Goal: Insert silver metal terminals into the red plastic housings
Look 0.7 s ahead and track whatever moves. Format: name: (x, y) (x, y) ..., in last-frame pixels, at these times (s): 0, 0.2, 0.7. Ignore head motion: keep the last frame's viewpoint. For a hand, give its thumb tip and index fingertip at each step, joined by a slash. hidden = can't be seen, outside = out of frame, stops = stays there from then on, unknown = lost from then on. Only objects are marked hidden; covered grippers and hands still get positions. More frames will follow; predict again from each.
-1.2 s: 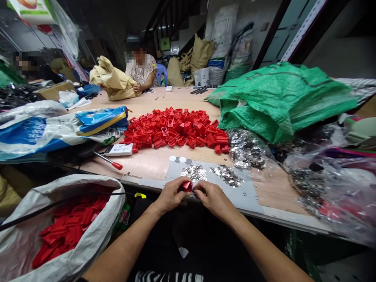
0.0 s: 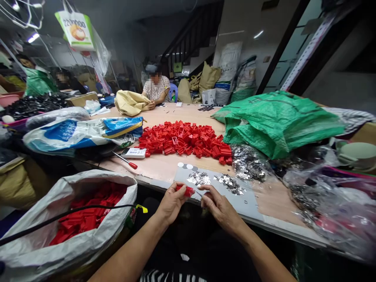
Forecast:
red plastic housing: (186, 190) (187, 193) (184, 200)
left hand: (186, 187)/(185, 185) (183, 187)/(188, 189) (178, 190)/(184, 191)
right hand: (203, 195)/(197, 187) (196, 199)/(189, 186) (192, 193)/(185, 193)

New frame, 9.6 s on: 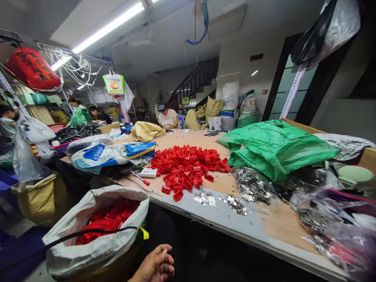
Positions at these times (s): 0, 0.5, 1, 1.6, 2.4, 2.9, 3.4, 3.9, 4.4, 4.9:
red plastic housing: (178, 195) (178, 195) (178, 195) (178, 195) (178, 194) (179, 197) (195, 209) (199, 220) (203, 216) (202, 214)
small yellow-handled screwdriver: hidden hidden (252, 268) (225, 198) hidden hidden hidden (229, 204) (233, 208) (233, 207)
left hand: (166, 249)/(168, 249) (178, 245)/(180, 245) (183, 243)/(185, 243) (177, 237)/(180, 236) (179, 199)/(180, 190) (179, 198)/(180, 193) (194, 205)/(193, 204) (198, 210)/(202, 212) (209, 220)/(206, 209) (209, 219)/(205, 207)

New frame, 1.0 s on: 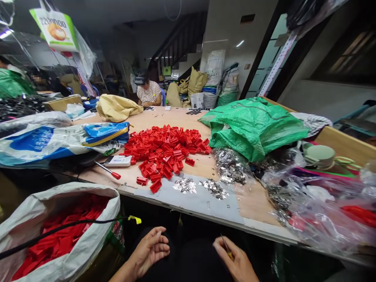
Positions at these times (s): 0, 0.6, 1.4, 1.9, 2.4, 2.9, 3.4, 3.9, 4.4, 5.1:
red plastic housing: (156, 186) (156, 186) (155, 184) (157, 186) (174, 201) (178, 214) (182, 209) (181, 207) (180, 204) (180, 219)
small yellow-handled screwdriver: (227, 249) (205, 181) hidden hidden hidden (209, 189) (213, 192) (214, 192) (201, 210) (194, 213)
silver metal terminal: hidden hidden hidden hidden hidden hidden (203, 191) (203, 192) (185, 209) hidden
left hand: (161, 232)/(164, 230) (156, 227)/(159, 224) (158, 189)/(158, 179) (157, 187)/(158, 182) (172, 197)/(171, 195) (177, 204)/(181, 202) (188, 215)/(186, 199) (188, 213)/(184, 197) (185, 210)/(183, 199) (179, 204)/(181, 211)
right hand: (216, 243)/(219, 253) (205, 185)/(203, 184) (207, 190)/(206, 190) (208, 194)/(206, 193) (208, 193)/(205, 191) (206, 191)/(206, 193) (206, 190)/(207, 192) (205, 192)/(205, 193) (188, 208)/(189, 211) (190, 212)/(187, 214)

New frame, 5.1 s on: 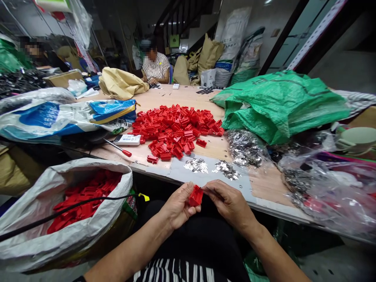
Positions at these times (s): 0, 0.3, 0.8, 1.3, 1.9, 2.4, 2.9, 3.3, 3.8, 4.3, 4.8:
red plastic housing: (196, 197) (196, 199) (198, 202) (197, 201) (196, 198) (197, 201) (198, 206) (198, 193) (198, 196) (188, 182) (186, 179)
small yellow-handled screwdriver: (211, 192) (211, 194) (209, 196) (215, 193) (215, 191) (217, 190) (212, 194) (215, 190) (212, 193) (211, 183) (217, 179)
left hand: (195, 183)/(196, 189) (195, 184)/(197, 191) (197, 186)/(199, 194) (197, 186)/(197, 193) (195, 184)/(195, 191) (197, 187)/(197, 193) (199, 189)/(202, 194) (203, 202)/(203, 185) (200, 201)/(203, 192) (190, 185)/(190, 177) (188, 184)/(187, 173)
right hand: (207, 190)/(203, 192) (207, 193)/(203, 195) (205, 196)/(200, 198) (206, 194)/(207, 199) (206, 192)/(207, 197) (206, 192)/(207, 195) (203, 197)/(208, 198) (204, 190)/(210, 191) (202, 193)/(207, 196) (209, 183)/(203, 179) (212, 176)/(210, 175)

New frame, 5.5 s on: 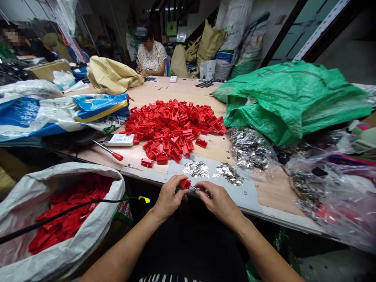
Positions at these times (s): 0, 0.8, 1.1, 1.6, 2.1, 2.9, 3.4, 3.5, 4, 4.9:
red plastic housing: (185, 184) (188, 183) (183, 186) (192, 198) (189, 201) (181, 196) (182, 195) (181, 195) (186, 190) (195, 196)
small yellow-handled screwdriver: (199, 190) (194, 186) (198, 188) (207, 200) (201, 199) hidden hidden hidden hidden (209, 187)
silver metal terminal: hidden hidden hidden hidden hidden hidden (201, 176) (201, 176) (206, 178) (199, 188)
left hand: (186, 188)/(190, 178) (188, 188)/(194, 176) (189, 191)/(187, 180) (187, 191)/(189, 192) (185, 197)/(181, 193) (188, 203)/(182, 188) (188, 201)/(182, 187) (188, 201)/(181, 188) (193, 195)/(188, 184) (199, 200)/(201, 189)
right hand: (199, 191)/(193, 187) (195, 189)/(190, 190) (200, 189)/(194, 186) (197, 205)/(195, 191) (194, 207)/(192, 191) (210, 175)/(209, 176) (203, 175)/(204, 176) (204, 176)/(205, 177) (210, 180)/(208, 182) (199, 189)/(198, 186)

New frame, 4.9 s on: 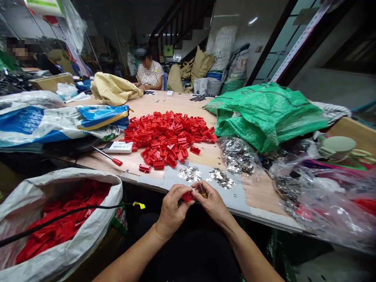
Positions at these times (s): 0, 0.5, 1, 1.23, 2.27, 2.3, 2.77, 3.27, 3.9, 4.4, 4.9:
red plastic housing: (188, 196) (187, 191) (183, 184) (183, 184) (180, 188) (179, 188) (181, 195) (180, 199) (155, 180) hidden hidden
small yellow-handled screwdriver: (201, 188) (203, 186) (192, 189) (192, 191) (193, 189) (195, 190) (192, 196) hidden hidden hidden hidden
left hand: (192, 199)/(194, 189) (191, 195)/(189, 183) (185, 188)/(190, 176) (185, 189)/(190, 177) (185, 192)/(186, 184) (185, 193)/(185, 184) (177, 188)/(179, 190) (176, 191)/(181, 193) (163, 195)/(175, 196) (158, 197)/(166, 201) (152, 195)/(160, 194)
right hand: (192, 190)/(192, 188) (199, 187)/(195, 183) (195, 191)/(190, 189) (194, 191)/(189, 190) (194, 191)/(189, 187) (195, 192)/(190, 188) (191, 200)/(184, 186) (190, 197)/(182, 195) (153, 188)/(156, 183) (147, 168)/(146, 164) (152, 174)/(153, 174)

